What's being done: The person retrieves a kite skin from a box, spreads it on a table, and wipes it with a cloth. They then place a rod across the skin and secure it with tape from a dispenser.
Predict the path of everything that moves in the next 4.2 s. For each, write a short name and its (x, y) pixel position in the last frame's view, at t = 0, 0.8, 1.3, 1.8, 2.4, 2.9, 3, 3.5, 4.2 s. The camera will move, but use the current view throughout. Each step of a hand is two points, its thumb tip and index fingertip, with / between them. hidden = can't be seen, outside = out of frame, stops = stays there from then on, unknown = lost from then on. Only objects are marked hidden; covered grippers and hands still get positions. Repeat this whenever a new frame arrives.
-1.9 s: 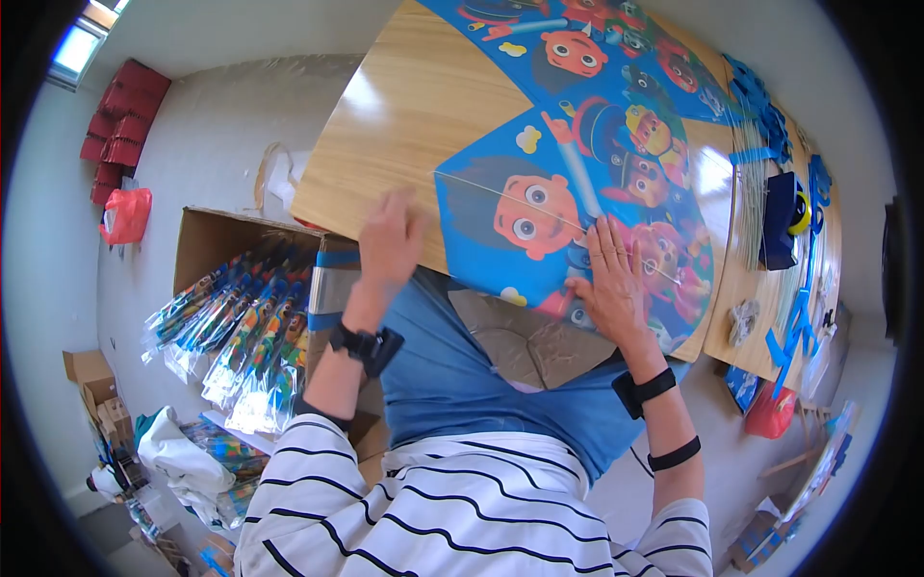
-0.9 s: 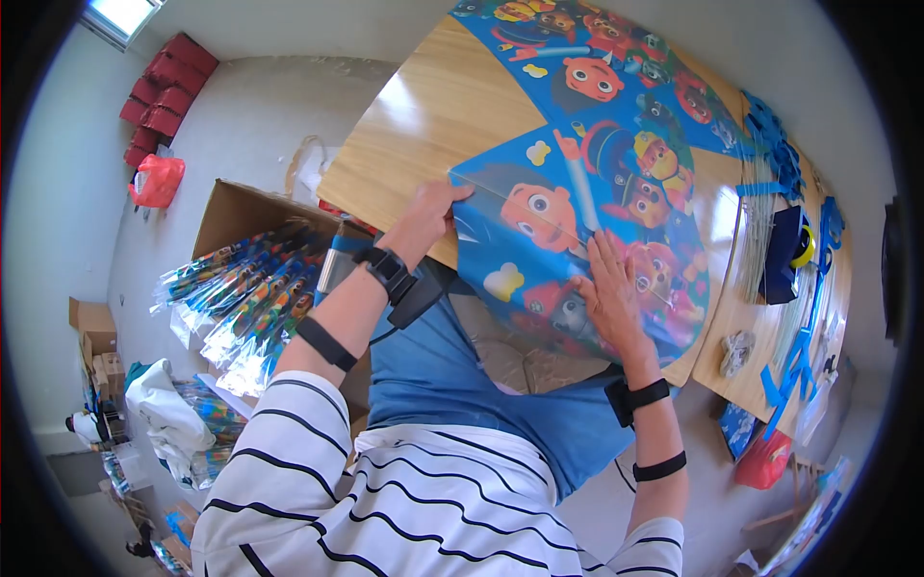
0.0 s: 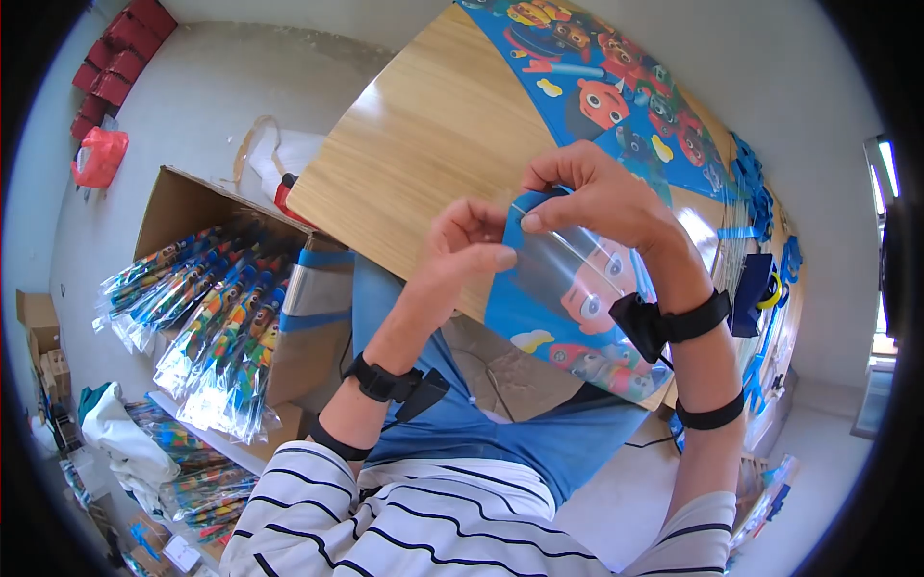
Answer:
blue cartoon-printed kite skin: (599, 296) (597, 306) (598, 308) (614, 315) (645, 419) (720, 471) (715, 445) (648, 390) (655, 377)
left hand: (507, 251)/(509, 220) (498, 227)/(491, 210) (504, 227)/(493, 212) (499, 219)/(482, 213) (604, 279)/(636, 160) (877, 359)/(878, 355) (866, 319)/(865, 312) (728, 248)/(725, 245) (714, 250)/(711, 247)
right hand: (531, 226)/(533, 212) (529, 233)/(535, 218) (525, 227)/(526, 216) (493, 322)/(512, 300) (618, 446)/(642, 435) (771, 435)/(774, 432) (771, 418)/(771, 417) (731, 370)/(730, 365) (767, 329)/(763, 331)

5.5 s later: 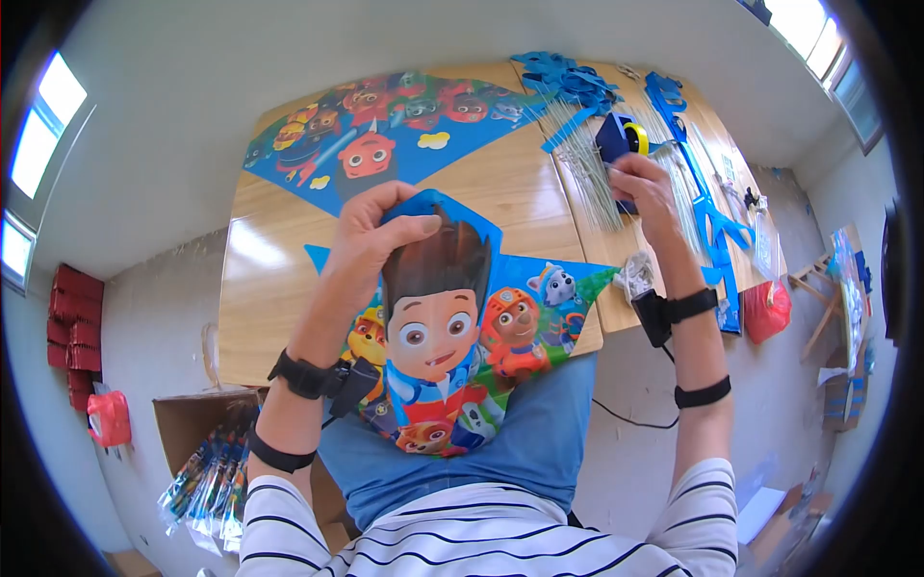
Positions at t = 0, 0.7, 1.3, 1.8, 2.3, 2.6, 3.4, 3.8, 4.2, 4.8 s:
blue cartoon-printed kite skin: (440, 361) (424, 373) (425, 373) (422, 374) (421, 378) (417, 378) (417, 381) (416, 385) (415, 391) (410, 395)
left hand: (430, 221)/(430, 208) (448, 230)/(450, 219) (452, 223)/(455, 219) (447, 225)/(446, 228) (449, 240)/(452, 221) (448, 238)/(449, 224) (445, 226)/(452, 223) (455, 243)/(450, 248) (450, 253)/(447, 258) (452, 267)/(444, 268)
right hand: (615, 177)/(615, 181) (460, 176)/(469, 176) (468, 192)/(459, 182) (466, 159)/(473, 159) (463, 190)/(470, 194) (461, 187)/(468, 192) (458, 210)/(451, 191) (446, 200)/(482, 195) (479, 127)/(472, 99) (471, 240)/(465, 230)

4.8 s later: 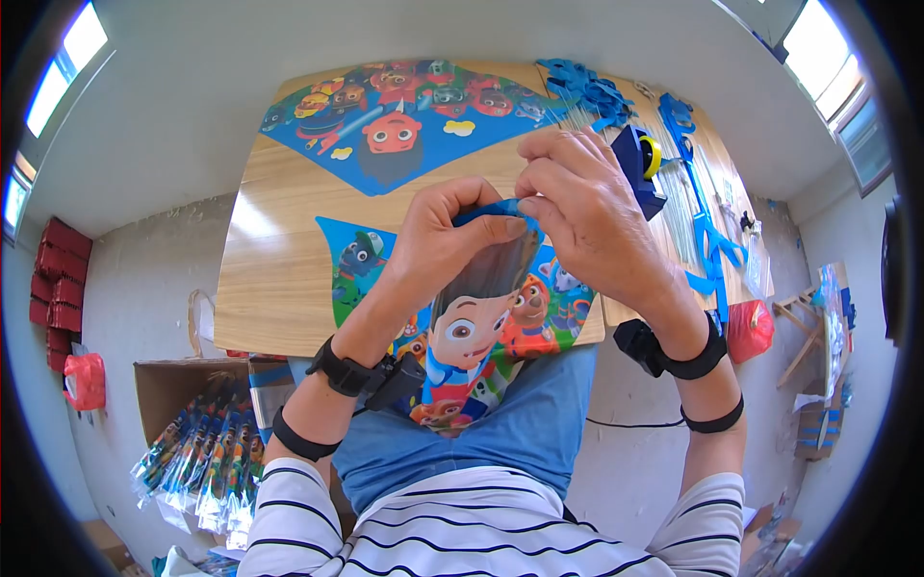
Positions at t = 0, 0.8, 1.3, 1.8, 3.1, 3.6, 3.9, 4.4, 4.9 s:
blue cartoon-printed kite skin: (462, 346) (455, 356) (454, 356) (554, 244) (393, 245) (375, 215) (390, 202) (405, 190) (405, 182)
left hand: (516, 226)/(506, 227) (508, 237)/(496, 237) (506, 220)/(489, 204) (542, 331)/(533, 281) (294, 221)/(298, 211) (260, 223)/(260, 219) (356, 247)/(338, 210) (386, 284)/(374, 216) (444, 324)/(450, 254)
right hand: (539, 202)/(535, 193) (529, 212)/(532, 205) (545, 267)/(546, 257) (686, 152)/(637, 163) (505, 321)/(529, 277) (507, 318)/(534, 283) (501, 317)/(531, 282) (522, 313)/(542, 283) (648, 241)/(648, 237)

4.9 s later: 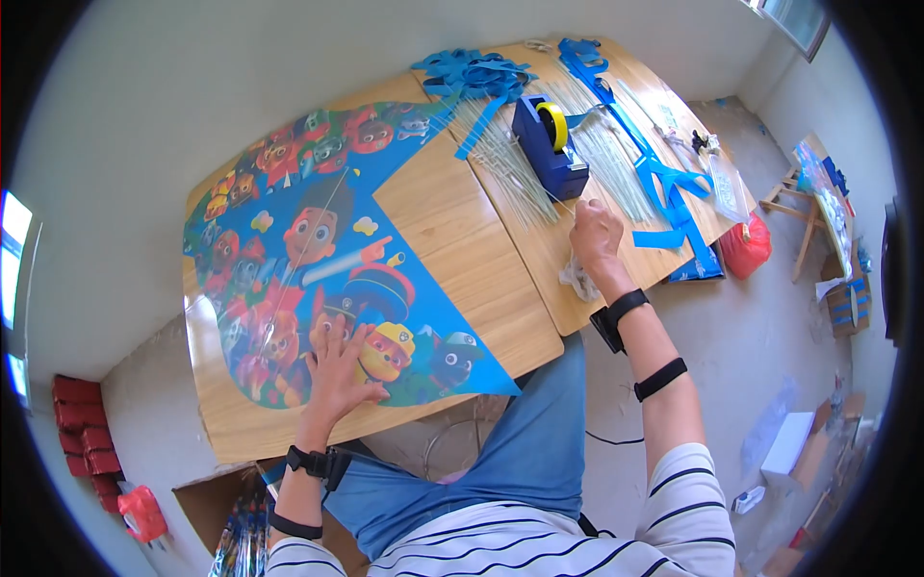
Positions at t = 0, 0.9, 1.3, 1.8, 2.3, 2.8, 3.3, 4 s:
thin white rod: hidden hidden (551, 207) (411, 287) (401, 295) (416, 300) (429, 305) (409, 274)
left hand: (384, 399)/(365, 329) (381, 396)/(361, 328) (382, 395)/(361, 327) (377, 396)/(358, 328) (373, 310)/(369, 286) (396, 289)/(397, 284) (400, 281)/(402, 277) (381, 266)/(371, 246)
right hand: (583, 222)/(582, 217) (551, 213)/(551, 212) (573, 245)/(569, 251) (478, 349)/(480, 357) (470, 358)/(475, 367) (482, 372)/(485, 379) (504, 378)/(514, 379) (504, 371)/(513, 370)

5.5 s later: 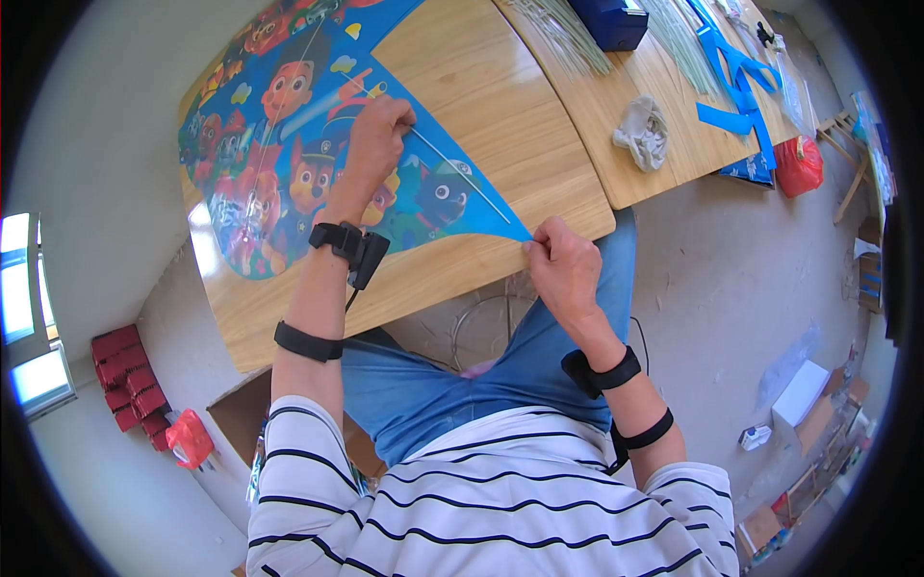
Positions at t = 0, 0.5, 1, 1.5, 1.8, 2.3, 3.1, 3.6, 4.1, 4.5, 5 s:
crumpled whitish cloth: (641, 134) (641, 134) (641, 134) (641, 134) (641, 134) (641, 134) (641, 134) (641, 134) (638, 130) (602, 165) (668, 105)
left hand: (406, 126)/(408, 121) (405, 126)/(407, 121) (404, 126)/(407, 114) (413, 123)/(416, 111) (414, 122)/(416, 110) (415, 122)/(416, 112) (415, 122)/(417, 109) (415, 122)/(417, 110) (431, 123)/(426, 104) (604, 171)/(610, 149) (581, 163)/(571, 141)
right hand: (536, 241)/(543, 242) (513, 217)/(523, 215) (506, 215)/(518, 211) (505, 216)/(518, 213) (505, 216)/(518, 213) (507, 215)/(519, 212) (522, 203)/(528, 206) (518, 206)/(527, 207) (638, 154)/(648, 145) (638, 161)/(640, 158) (650, 80)/(655, 85)

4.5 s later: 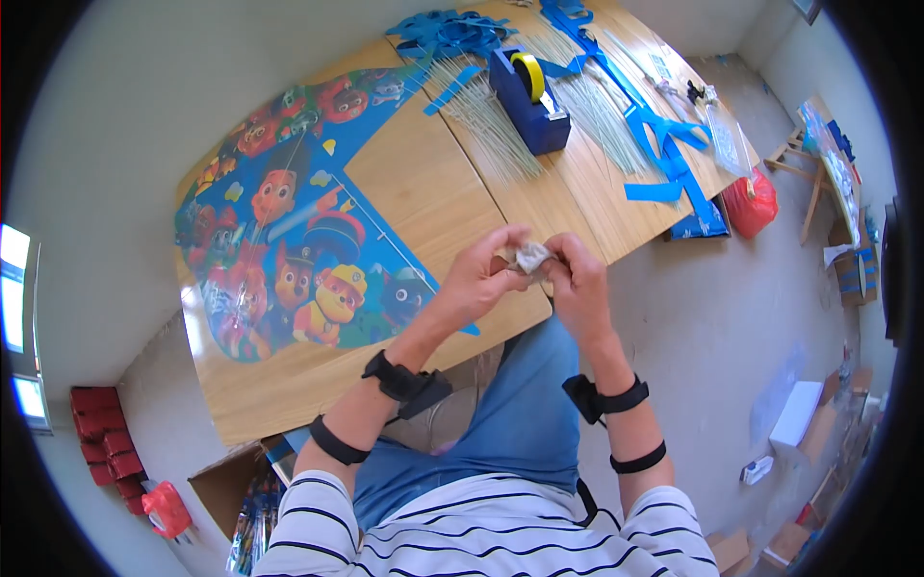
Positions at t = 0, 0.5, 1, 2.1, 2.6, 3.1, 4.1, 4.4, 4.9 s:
crumpled whitish cloth: (531, 260) (592, 194) (590, 212) stops
thin white rod: hidden hidden hidden (325, 331) (316, 368) (351, 325) (377, 310) (448, 295) (609, 272)
strip of clear tape: hidden hidden hidden hidden hidden hidden hidden (563, 115) (654, 311)
left hand: (522, 267)/(527, 248) (508, 262)/(501, 245) (457, 306)/(454, 294) (319, 338)/(331, 301) (315, 386)/(321, 389) (361, 338)/(364, 343) (375, 309)/(376, 314) (439, 275)/(442, 280) (598, 253)/(599, 255)
right hand: (553, 254)/(554, 251) (568, 179)/(572, 182) (525, 161)/(524, 155) (478, 428)/(483, 428) (482, 463)/(486, 455) (497, 435)/(500, 441) (553, 101)/(558, 108) (579, 109)/(581, 109) (677, 376)/(672, 380)

